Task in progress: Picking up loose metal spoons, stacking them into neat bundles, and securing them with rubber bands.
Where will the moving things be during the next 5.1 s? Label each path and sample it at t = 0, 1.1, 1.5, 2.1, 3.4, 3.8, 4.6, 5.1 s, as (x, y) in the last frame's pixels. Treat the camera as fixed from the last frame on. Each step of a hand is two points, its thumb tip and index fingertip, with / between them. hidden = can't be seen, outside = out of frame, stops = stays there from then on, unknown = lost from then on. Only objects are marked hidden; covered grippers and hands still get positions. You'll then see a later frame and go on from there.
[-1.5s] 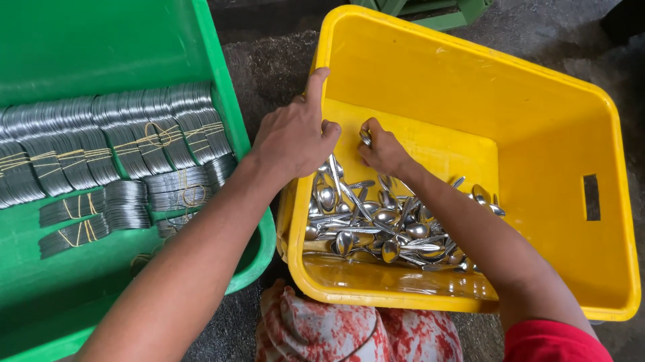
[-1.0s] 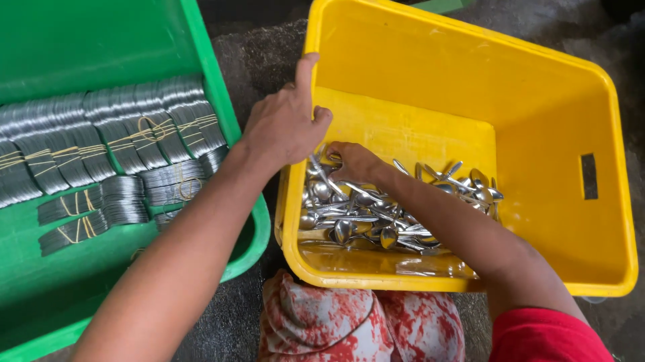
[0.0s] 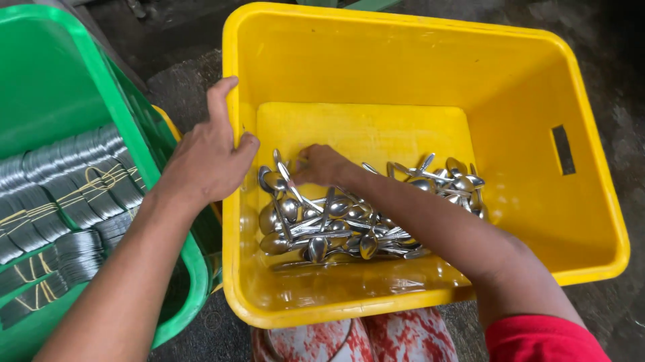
yellow plastic bin: (403, 166) (391, 159) (400, 162) (441, 168) stops
stack of metal spoons: (301, 165) (357, 167) hidden hidden (474, 117) (447, 141) (459, 134) (446, 142)
small bunch of metal spoons: hidden hidden hidden hidden (407, 132) (419, 151) (412, 150) (397, 155)
left hand: (242, 140)/(225, 80) (239, 136)/(218, 73) (243, 128)/(218, 74) (288, 154)/(281, 132) (415, 109)/(423, 122) (441, 142)/(435, 134) (426, 133)/(420, 141) (413, 100)/(421, 137)
right hand: (294, 186)/(307, 176) (350, 168)/(346, 158) (369, 216)/(353, 196) (368, 207)/(363, 197) (515, 66)/(517, 55) (408, 126)/(433, 105) (459, 99)/(466, 83) (461, 96)/(463, 88)

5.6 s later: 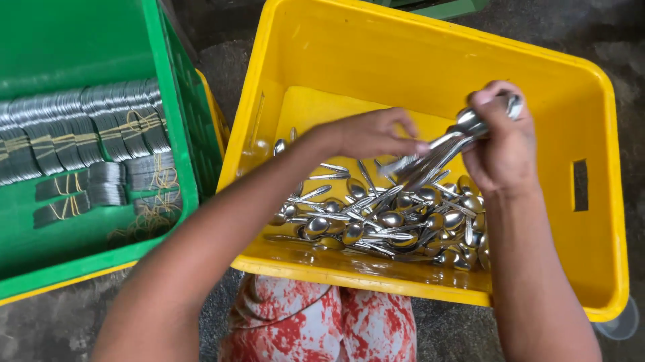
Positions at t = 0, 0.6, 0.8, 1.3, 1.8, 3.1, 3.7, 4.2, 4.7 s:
stack of metal spoons: (459, 136) (474, 150) (430, 152) (418, 161) (444, 158) (462, 146) (491, 132) (464, 148) (459, 147)
metal spoon: (317, 164) (331, 154) (384, 161) (392, 165) hidden hidden hidden hidden hidden
metal spoon: (321, 177) (321, 177) (321, 177) (321, 177) (341, 163) (429, 143) hidden hidden hidden
left hand: (424, 149)/(412, 136) (313, 163)/(313, 160) (384, 154)/(395, 124) (394, 139)/(399, 151) (329, 173)/(326, 168) (430, 143)/(425, 159) (346, 161)/(354, 153) (383, 142)/(373, 143) (323, 117)/(323, 109)
right hand: (476, 98)/(486, 97) (458, 115)/(474, 106) (405, 163)/(412, 127) (408, 173)/(390, 125) (429, 148)/(421, 131) (456, 114)/(465, 103) (496, 86)/(514, 80) (431, 133)/(451, 115) (448, 124)/(452, 97)

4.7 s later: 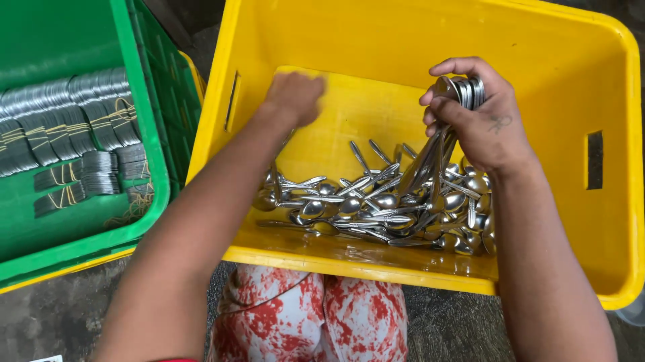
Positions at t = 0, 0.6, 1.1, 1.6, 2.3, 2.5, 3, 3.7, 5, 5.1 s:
stack of metal spoons: (445, 126) (442, 134) (433, 142) (443, 131) (470, 104) (479, 101) (489, 108) (482, 111) (487, 115) (490, 107)
metal spoon: (285, 136) (365, 127) (417, 142) hidden hidden hidden hidden hidden hidden hidden
metal spoon: hidden (278, 159) (292, 147) (300, 140) (478, 75) (494, 96) hidden hidden hidden hidden
metal spoon: hidden hidden hidden hidden hidden hidden hidden hidden (401, 89) (438, 53)
metal spoon: hidden hidden hidden hidden hidden hidden hidden hidden (360, 90) (382, 80)
left hand: (311, 100)/(311, 92) (353, 113)/(339, 109) (394, 90)/(387, 103) (300, 144)/(293, 143) (422, 109)/(420, 108) (414, 120)/(409, 123) (333, 169)/(346, 157) (422, 134)/(417, 136) (359, 53)/(358, 55) (368, 49)/(369, 50)
right hand: (434, 100)/(436, 70) (411, 115)/(430, 99) (425, 123)/(423, 101) (445, 100)/(451, 71) (492, 56)/(513, 46) (509, 67)/(545, 35) (502, 56)/(522, 51) (485, 72)/(515, 56) (493, 65)/(514, 57) (512, 56)/(535, 51)

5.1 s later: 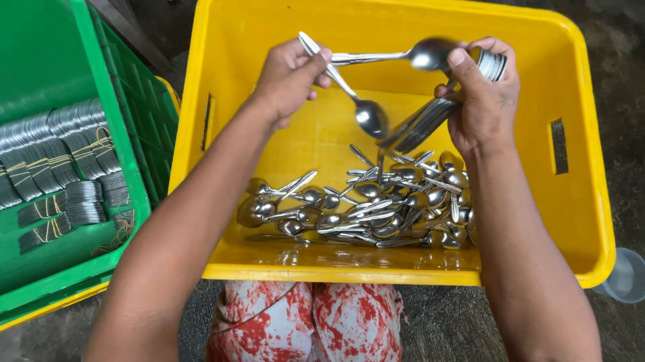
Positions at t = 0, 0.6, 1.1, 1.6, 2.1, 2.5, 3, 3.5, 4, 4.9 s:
stack of metal spoons: (445, 104) (467, 91) (426, 105) (463, 94) (444, 100) (446, 96) (474, 83) (474, 85) (415, 110) (445, 105)
metal spoon: (393, 56) (476, 75) hidden hidden hidden hidden hidden hidden hidden hidden
metal spoon: (345, 86) (330, 69) (414, 62) hidden hidden hidden hidden hidden hidden hidden
metal spoon: hidden hidden hidden hidden (393, 56) (430, 71) (454, 89) hidden hidden hidden
metal spoon: hidden hidden hidden hidden hidden hidden hidden hidden (385, 80) (444, 90)
left hand: (327, 58)/(328, 58) (313, 42)/(318, 41) (360, 73)/(373, 62) (303, 188)/(300, 175) (342, 63)/(342, 54) (369, 80)/(372, 76) (396, 123)/(379, 151) (341, 167)/(329, 165) (383, 88)/(367, 114) (340, 74)/(336, 80)
right hand: (457, 55)/(479, 48) (493, 54)/(528, 13) (455, 56)/(467, 45) (490, 62)/(511, 32) (460, 51)/(482, 45) (515, 49)/(510, 38) (506, 37)/(553, 8) (515, 34)/(533, 24) (387, 106)/(401, 78) (469, 55)/(482, 37)

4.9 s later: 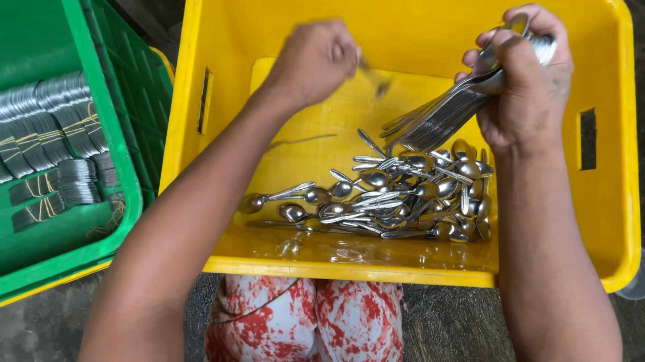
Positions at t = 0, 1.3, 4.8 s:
stack of metal spoons: (469, 96) (444, 111) hidden
left hand: (352, 54)/(348, 60) (325, 65)/(326, 65) (137, 154)/(132, 150)
right hand: (503, 39)/(520, 17) (455, 54)/(462, 32) unknown

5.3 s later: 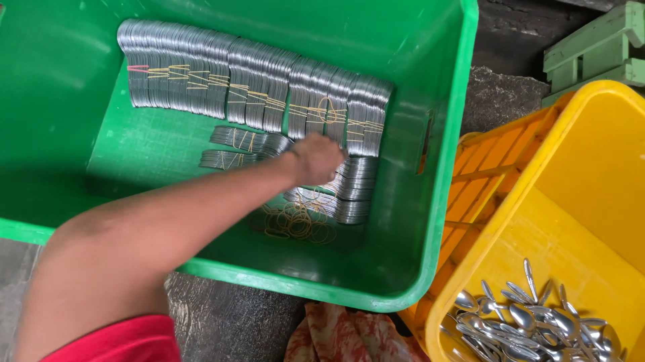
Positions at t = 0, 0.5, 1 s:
left hand: (329, 171)/(318, 167) (354, 339)/(358, 338) outside

